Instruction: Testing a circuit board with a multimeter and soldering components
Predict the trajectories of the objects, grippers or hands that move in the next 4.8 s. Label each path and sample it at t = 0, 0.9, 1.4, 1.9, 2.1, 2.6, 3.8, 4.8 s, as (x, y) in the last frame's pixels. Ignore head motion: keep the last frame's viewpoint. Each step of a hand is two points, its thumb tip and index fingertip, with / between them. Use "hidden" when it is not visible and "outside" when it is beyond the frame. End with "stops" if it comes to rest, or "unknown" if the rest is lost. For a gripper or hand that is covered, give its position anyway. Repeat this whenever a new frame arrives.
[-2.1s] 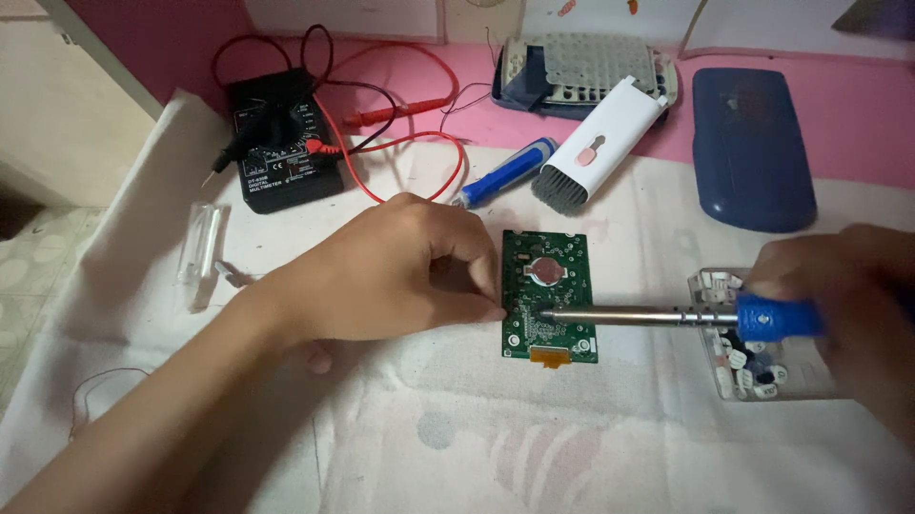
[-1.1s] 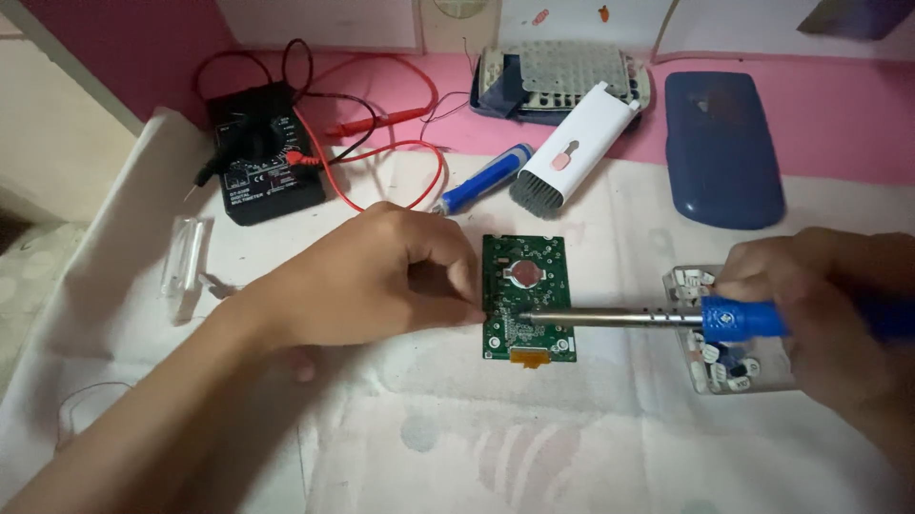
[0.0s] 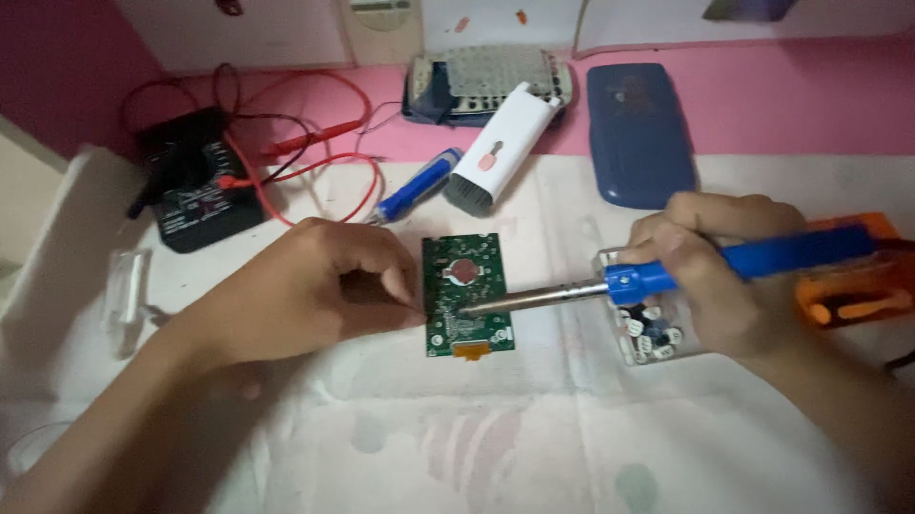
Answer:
blue-handled soldering iron: (640, 281) (651, 283) (650, 284) (650, 281) (670, 249) (689, 187) (687, 209) (649, 246)
thin red wire: hidden hidden hidden hidden hidden (437, 236) (432, 259) hidden
left hand: (422, 320)/(400, 322) (425, 321)/(407, 323) (426, 320)/(406, 326) (424, 319)/(403, 327) (425, 317)/(405, 321) (413, 218)/(408, 233) (413, 238)/(400, 269) (409, 309)/(419, 317)
right hand: (657, 226)/(646, 272) (655, 228)/(640, 269) (660, 229)/(646, 269) (657, 224)/(644, 264) (676, 200)/(664, 233) (710, 142)/(713, 181) (709, 156)/(707, 194) (659, 181)/(634, 227)

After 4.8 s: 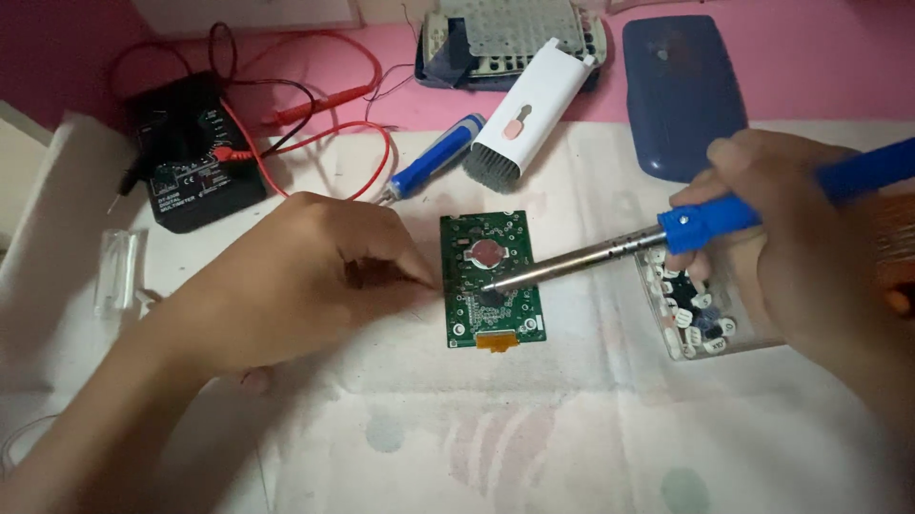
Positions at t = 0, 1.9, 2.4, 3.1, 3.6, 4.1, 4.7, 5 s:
blue-handled soldering iron: (701, 223) (688, 223) (693, 223) (701, 218) (692, 212) (692, 200) (687, 225) (693, 219)
right hand: (718, 146)/(682, 201) (715, 212)/(709, 230) (690, 252)/(685, 238) (713, 153)/(667, 209) (714, 140)/(669, 199) (689, 165)/(685, 180) (722, 201)/(691, 199) (720, 216)/(698, 194)

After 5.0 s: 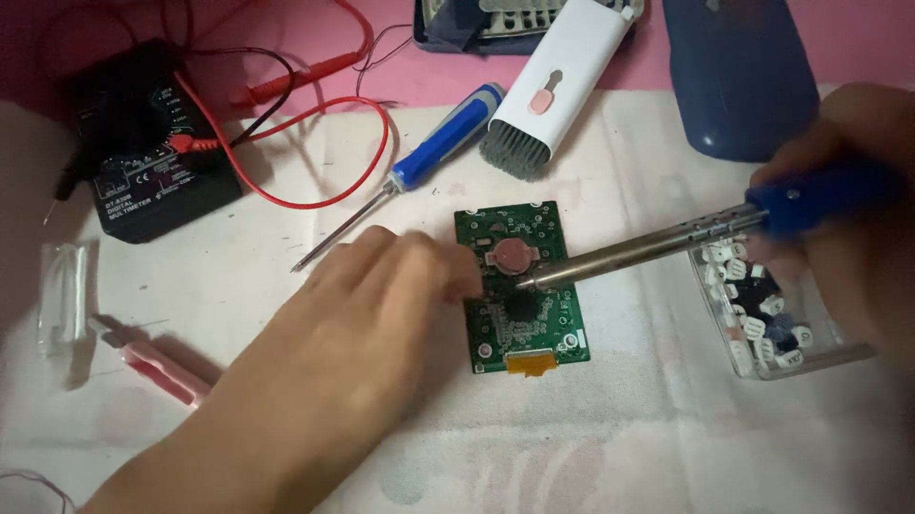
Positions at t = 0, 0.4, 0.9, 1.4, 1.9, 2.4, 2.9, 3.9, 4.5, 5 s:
blue-handled soldering iron: (768, 208) (786, 190) (781, 190) (770, 210) (767, 222) (762, 229) (760, 232) (767, 229) (762, 228) (811, 228)
thin red wire: hidden (398, 250) hidden hidden hidden hidden hidden (384, 343) stops
left hand: (426, 327)/(463, 294) (356, 257)/(413, 245) (403, 306)/(466, 313) (449, 320)/(474, 323) (459, 319)/(473, 306) (451, 322)/(461, 314) (442, 329)/(453, 326) unknown
right hand: (803, 205)/(777, 179) (759, 215)/(806, 163) (792, 221)/(794, 161) (763, 232)/(784, 187) (819, 228)/(770, 214) (803, 207)/(768, 199) (798, 215)/(768, 203) (790, 212)/(771, 202) (788, 202)/(767, 201) (845, 131)/(788, 206)

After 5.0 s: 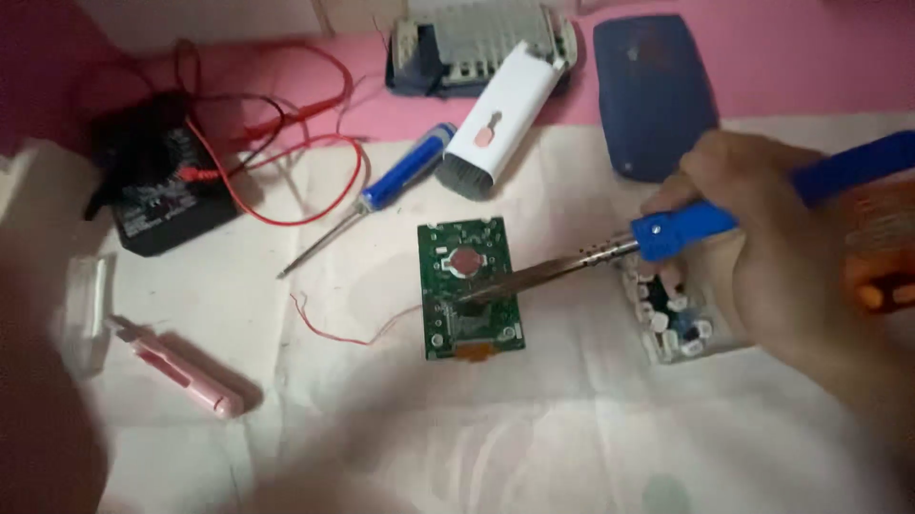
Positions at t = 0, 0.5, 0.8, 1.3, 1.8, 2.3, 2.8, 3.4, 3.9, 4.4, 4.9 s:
blue-handled soldering iron: (679, 228) (685, 217) (686, 214) (712, 161) (702, 157) (688, 171) (687, 181) (674, 206) (670, 207) (669, 206) (700, 215)
green circuit board: (470, 288) (474, 280) (468, 267) (447, 275) (447, 275) (447, 275) (461, 300) (467, 303) stops
thin red wire: (352, 341) hidden hidden hidden hidden hidden (437, 247) (443, 245) hidden hidden hidden
left hand: (228, 288)/(234, 289) (434, 360)/(418, 317) (422, 325)/(409, 319) (395, 253)/(418, 246) (399, 265)/(420, 257) (391, 250)/(408, 238) (389, 246)/(408, 240) (392, 257)/(408, 257) (394, 261)/(410, 261) (393, 261)/(410, 261) (439, 303)/(448, 295)
right hand: (692, 154)/(664, 212) (700, 149)/(668, 209) (705, 147)/(674, 204) (747, 96)/(702, 152) (740, 93)/(705, 153) (699, 141)/(692, 165) (700, 193)/(683, 165) (697, 150)/(672, 209) (693, 152)/(668, 200) (688, 153)/(676, 204) (728, 165)/(730, 174)

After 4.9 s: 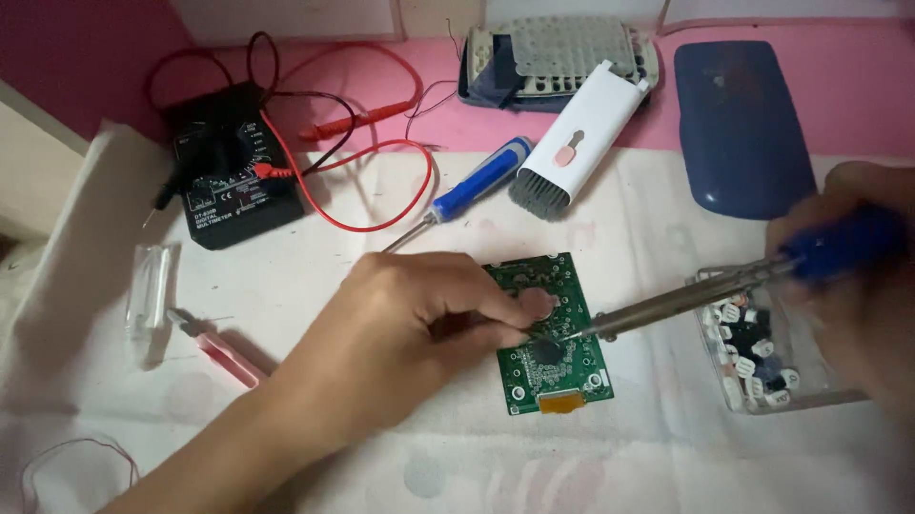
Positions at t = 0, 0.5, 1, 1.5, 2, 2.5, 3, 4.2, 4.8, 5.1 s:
blue-handled soldering iron: (793, 260) (779, 276) (771, 276) (766, 276) (769, 276) (768, 281) (766, 281) outside outside outside
left hand: (529, 334)/(538, 327) (527, 354)/(537, 366) (518, 359)/(535, 373) (515, 362)/(532, 375) (513, 362)/(534, 374) (510, 362)/(533, 373) (508, 364)/(535, 379) (357, 116)/(370, 118) (311, 135)/(347, 109) (646, 504)/(577, 284)
right hand: (835, 210)/(833, 219) (808, 227)/(788, 258) (805, 263)/(780, 276) (796, 235)/(799, 267) (821, 276)/(797, 273) (812, 266)/(797, 273) (799, 265)/(789, 272) outside outside outside

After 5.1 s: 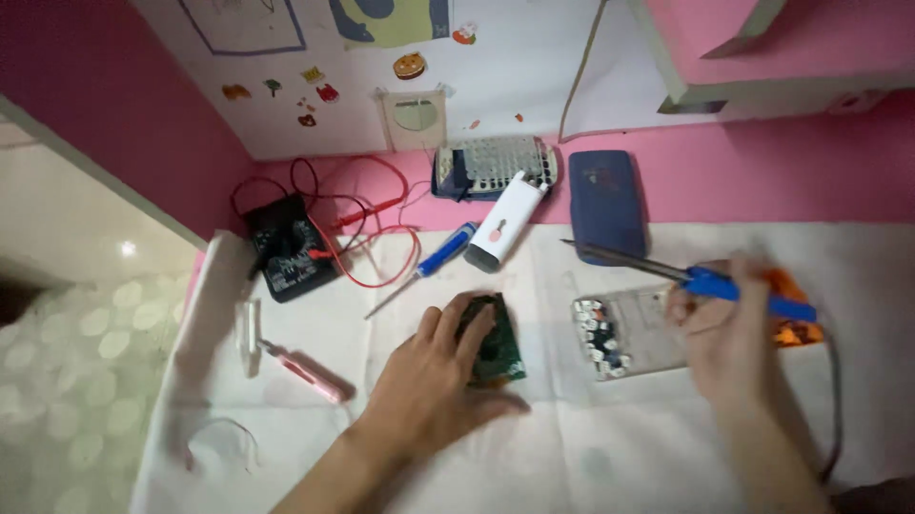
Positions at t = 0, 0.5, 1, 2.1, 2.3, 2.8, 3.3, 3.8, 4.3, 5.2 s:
blue-handled soldering iron: (701, 281) (713, 285) (702, 281) (600, 272) (608, 272) (618, 271) (618, 268) (624, 271) (641, 269) (642, 265)
green circuit board: (488, 340) (474, 317) (477, 325) (459, 310) (459, 310) (459, 310) (459, 310) (465, 315) (466, 294) (477, 322)
left hand: (525, 419)/(491, 311) (438, 275)/(423, 327) (446, 297)/(432, 317) (409, 281)/(417, 263) (407, 285)/(415, 268) (407, 310)/(422, 309) (410, 291)/(422, 271) (464, 333)/(461, 300) (451, 315)/(460, 290) (472, 340)/(469, 313)
right hand: (741, 258)/(704, 273) (743, 263)/(715, 278) (737, 260)/(701, 273) (618, 242)/(594, 262) (630, 241)/(605, 262) (641, 242)/(616, 265) (640, 243)/(616, 263) (645, 244)/(621, 264) (661, 245)/(649, 258) (665, 244)/(648, 255)

